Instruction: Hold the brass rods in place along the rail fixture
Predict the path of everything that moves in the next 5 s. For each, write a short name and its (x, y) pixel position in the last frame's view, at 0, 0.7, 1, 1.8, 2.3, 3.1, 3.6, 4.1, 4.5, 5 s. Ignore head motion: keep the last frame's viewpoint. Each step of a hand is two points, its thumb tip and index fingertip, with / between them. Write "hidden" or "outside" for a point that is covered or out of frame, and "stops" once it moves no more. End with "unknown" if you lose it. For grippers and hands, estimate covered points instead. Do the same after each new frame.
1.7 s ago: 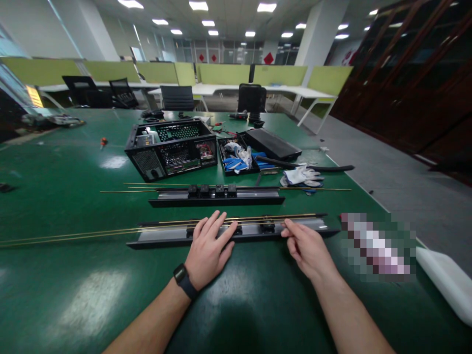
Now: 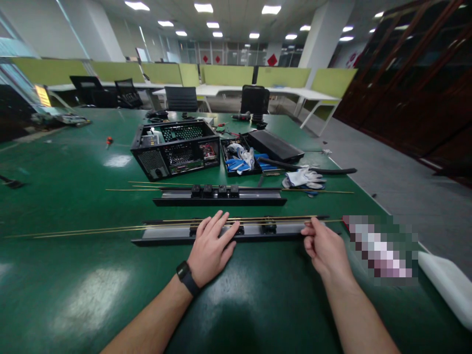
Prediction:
long thin brass rod: (184, 226) (194, 226) (203, 226) (214, 225) (225, 224) (238, 224) (246, 225) (253, 225) (263, 223) (270, 224)
right hand: (310, 214)/(306, 223) (296, 216)/(293, 225) (303, 216)/(302, 224) (295, 217)/(294, 226) (295, 217)/(293, 226) (306, 216)/(305, 224) (309, 215)/(310, 225) (300, 216)/(302, 226) (311, 216)/(312, 224) (302, 217)/(305, 227)

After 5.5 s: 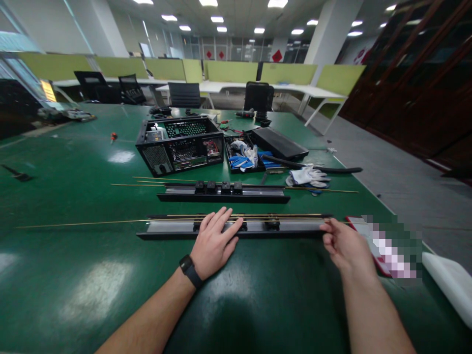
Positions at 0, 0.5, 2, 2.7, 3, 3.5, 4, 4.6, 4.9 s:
long thin brass rod: (289, 220) (296, 220) (298, 221) (290, 221) (271, 222) (257, 221) (242, 221) (220, 222) (215, 221)
right hand: (328, 218)/(327, 221) (317, 212)/(319, 223) (321, 217)/(322, 224) (319, 215)/(319, 223) (298, 216)/(298, 225) (297, 217)/(296, 224) (299, 217)/(300, 224) stops

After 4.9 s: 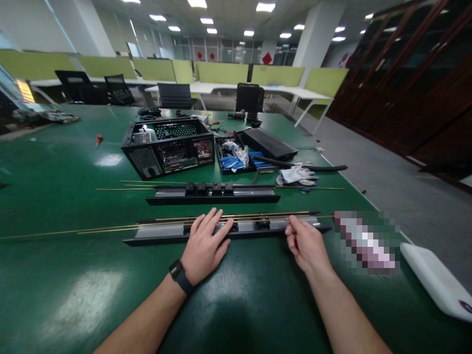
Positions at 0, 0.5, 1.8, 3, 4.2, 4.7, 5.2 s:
long thin brass rod: (205, 223) (181, 224) (164, 225) (157, 225) (158, 224) (157, 222) (153, 223)
right hand: (289, 214)/(288, 221) (283, 215)/(282, 223) (282, 215)/(281, 224) (285, 214)/(281, 222) (280, 215)/(279, 222) (278, 215)/(275, 222) (274, 215)/(273, 224)

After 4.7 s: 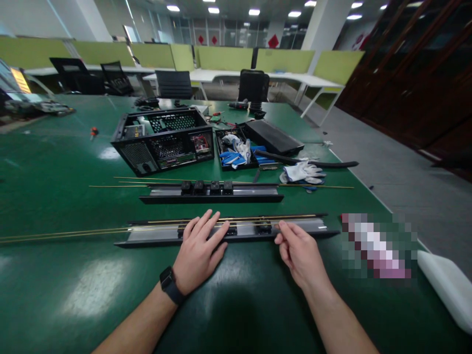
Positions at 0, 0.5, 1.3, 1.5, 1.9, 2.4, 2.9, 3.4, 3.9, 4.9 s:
long thin brass rod: (146, 228) (143, 228) (133, 234) (133, 235) (134, 233) (142, 230) (148, 228) (156, 230) (149, 232) (178, 228)
right hand: (281, 221)/(277, 227) (276, 221)/(274, 230) (272, 225)/(272, 228) (277, 224)/(277, 229) (283, 222)/(285, 232) (304, 217)/(303, 226) (303, 218)/(303, 225) (307, 216)/(304, 225) (291, 221)/(288, 227) (299, 220)/(300, 226)

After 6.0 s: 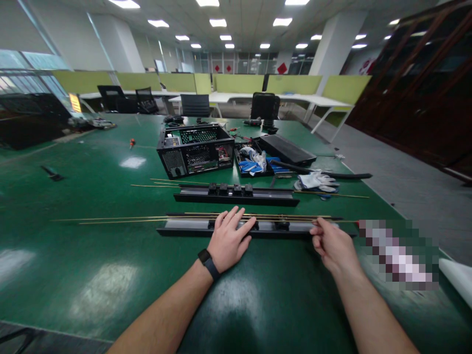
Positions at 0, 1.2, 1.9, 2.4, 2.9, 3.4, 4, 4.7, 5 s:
long thin brass rod: (212, 220) (226, 221) (243, 221) (251, 220) (262, 221) (270, 221) (277, 221) (282, 221) (283, 220)

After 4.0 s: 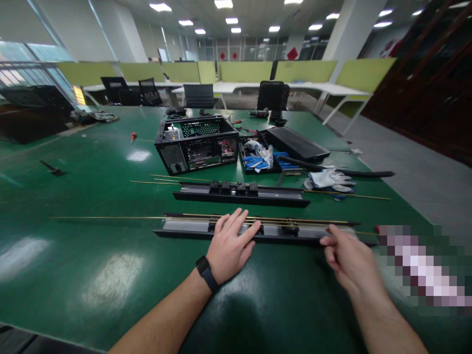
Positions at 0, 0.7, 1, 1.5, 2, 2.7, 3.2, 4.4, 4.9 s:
long thin brass rod: (285, 225) (290, 226) (291, 225) (307, 226) (314, 226) (283, 224) (280, 225) (244, 225) (225, 225)
right hand: (329, 224)/(329, 231) (333, 222)/(333, 230) (332, 223)/(338, 234) (350, 224)/(356, 233) (361, 226)/(367, 235) (321, 223)/(325, 235) (339, 223)/(339, 230) (351, 224)/(350, 230) (342, 221)/(341, 230)

